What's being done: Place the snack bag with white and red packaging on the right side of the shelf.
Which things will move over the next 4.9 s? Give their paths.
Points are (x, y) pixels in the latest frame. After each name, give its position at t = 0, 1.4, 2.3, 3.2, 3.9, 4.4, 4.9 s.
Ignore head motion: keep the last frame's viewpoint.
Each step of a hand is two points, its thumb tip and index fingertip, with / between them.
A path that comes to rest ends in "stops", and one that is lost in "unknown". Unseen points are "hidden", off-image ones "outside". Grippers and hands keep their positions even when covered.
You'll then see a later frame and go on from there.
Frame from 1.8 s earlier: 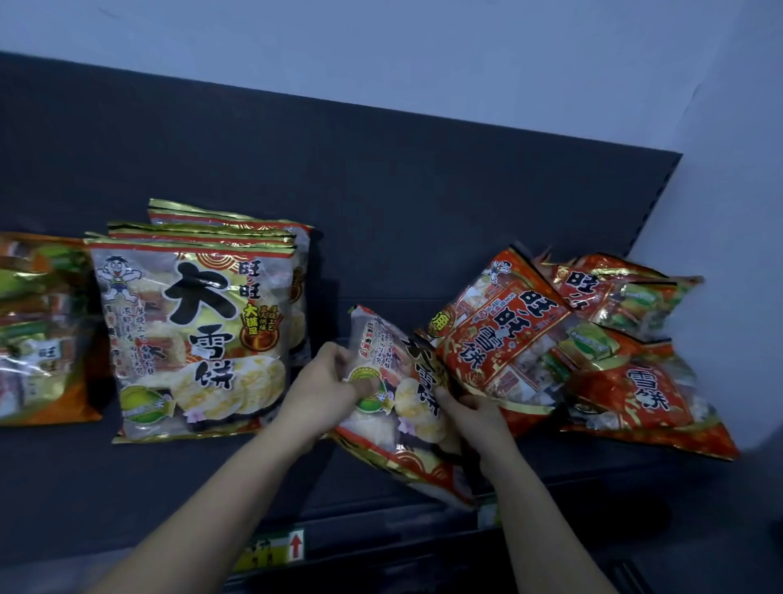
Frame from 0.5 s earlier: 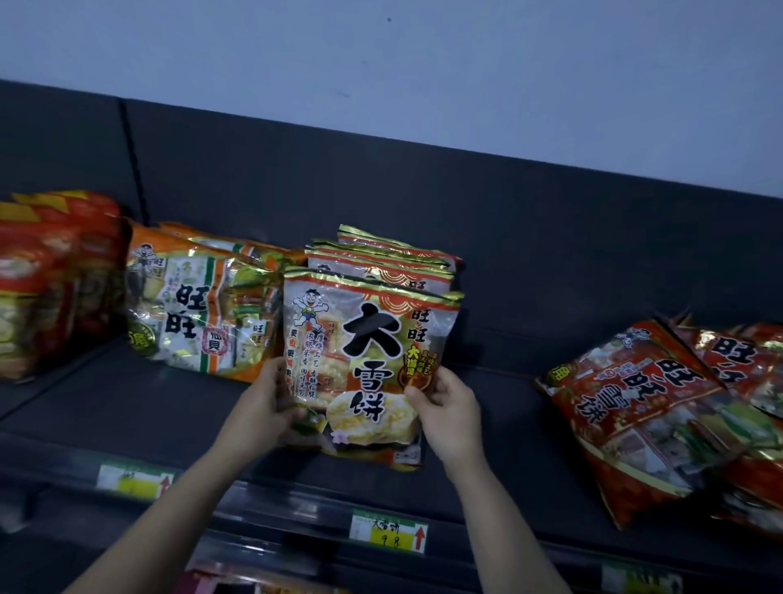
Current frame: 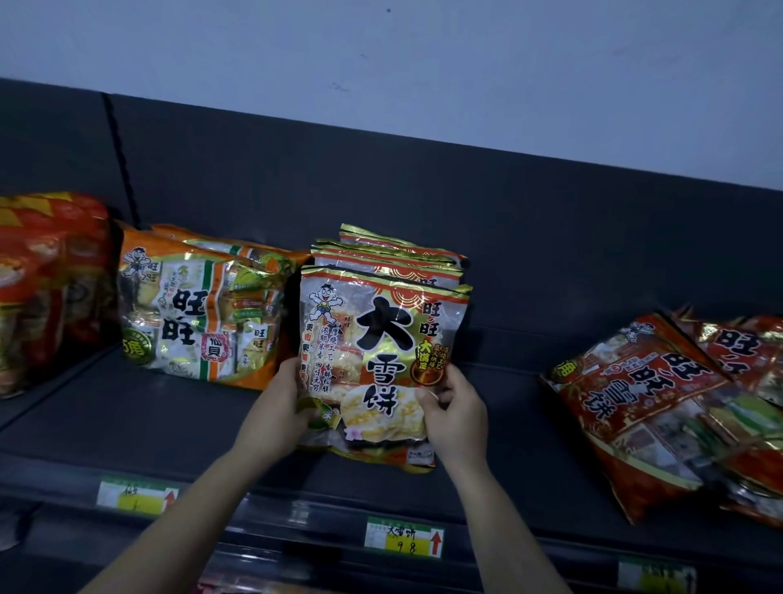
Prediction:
red rice cracker bag: (655, 410) (688, 410) (582, 329) (676, 311) stops
red rice cracker bag: (736, 355) (736, 355) (736, 355) (754, 391) (739, 400) (716, 379) (585, 364)
left hand: (317, 412)/(306, 359) (598, 405)/(586, 354) (527, 344)/(493, 321) (670, 392)/(662, 343) (712, 393)/(631, 360) (666, 387)/(647, 362) (553, 383)/(529, 353)
right hand: (417, 389)/(424, 366) (686, 398)/(756, 384) (608, 342)/(626, 306) (712, 347)/(736, 319) (759, 346)/(749, 342) (754, 333)/(753, 323) (618, 344)/(618, 319)

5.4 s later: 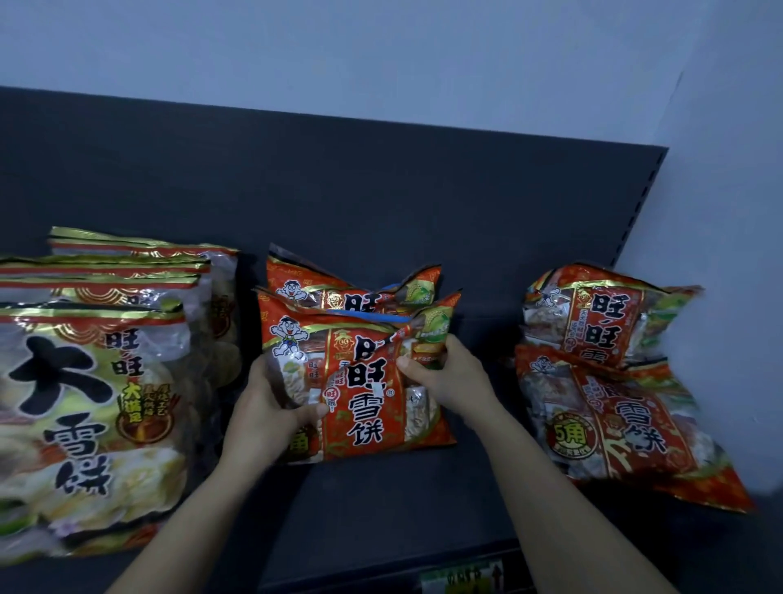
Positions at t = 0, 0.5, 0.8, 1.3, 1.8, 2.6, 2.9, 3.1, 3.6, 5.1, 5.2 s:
red rice cracker bag: (352, 300) (352, 300) (352, 300) (352, 300) (352, 300) (352, 300) (352, 300) (352, 300) (352, 300) (334, 279) (369, 287)
red rice cracker bag: (602, 318) (602, 318) (602, 318) (619, 313) (612, 323) (517, 304) (512, 302) (514, 296) (524, 287) (515, 276) (515, 276)
red rice cracker bag: (624, 426) (624, 426) (624, 426) (625, 426) (615, 423) (557, 362) (544, 362) (533, 357) (530, 354) (522, 348) (522, 348)
left hand: (327, 410)/(285, 356) (367, 340)/(284, 271) (488, 337)/(481, 285) (561, 332)/(565, 277) (571, 301)/(564, 290) (471, 273)/(470, 274) (478, 278)/(466, 276) (482, 276)/(471, 273) (504, 315)/(503, 310) (477, 261)/(472, 270) (458, 251)/(458, 255)
right hand: (395, 360)/(420, 344) (424, 358)/(457, 317) (510, 338)/(536, 317) (563, 374)/(599, 377) (581, 381)/(593, 392) (574, 341)/(570, 341) (562, 343)/(560, 347) (556, 339)/(555, 343) (534, 339)/(550, 342) (496, 377)/(576, 356) (493, 375)/(575, 348)

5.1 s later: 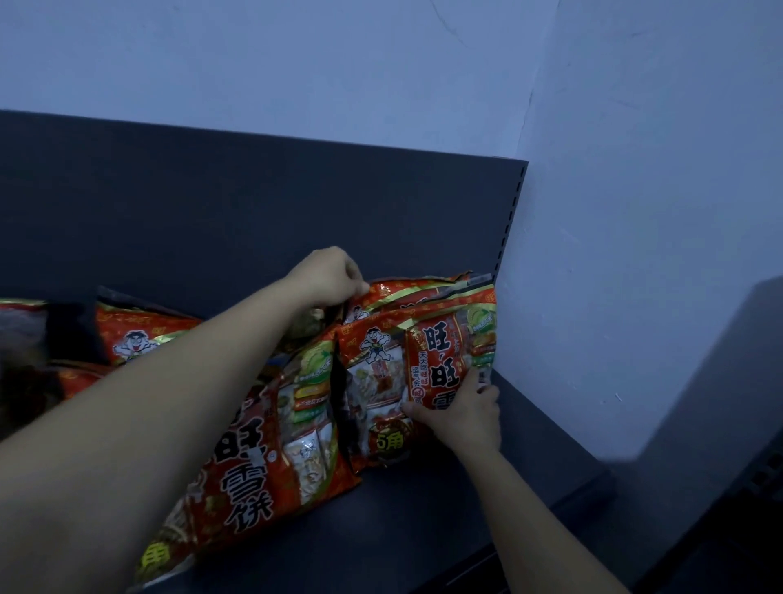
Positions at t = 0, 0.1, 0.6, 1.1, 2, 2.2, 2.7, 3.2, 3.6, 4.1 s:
red rice cracker bag: (177, 337) (232, 339) (235, 346) (229, 342) (229, 322) stops
red rice cracker bag: (235, 451) (235, 451) (237, 455) (242, 454) (245, 439) (249, 437) (250, 437) (249, 437) (241, 432) (231, 439)
red rice cracker bag: (422, 370) (422, 370) (423, 372) (423, 372) (432, 374) (434, 377) (424, 379) (429, 384) stops
left hand: (368, 283)/(364, 292) (346, 275)/(347, 279) (270, 337)/(245, 340) (242, 330)/(226, 319) (235, 335)/(216, 348) (236, 323)/(222, 338) (235, 321)/(223, 331) (208, 327)/(209, 336) (205, 324)/(208, 329) (191, 350)/(186, 313)
right hand: (401, 403)/(474, 365) (398, 401)/(472, 359) (285, 382)/(321, 361) (295, 345)/(288, 323) (373, 329)/(378, 303) (377, 327)/(371, 326) (350, 346)/(382, 298) (257, 512)/(283, 505) (256, 510)/(272, 481) (311, 446)/(320, 433)

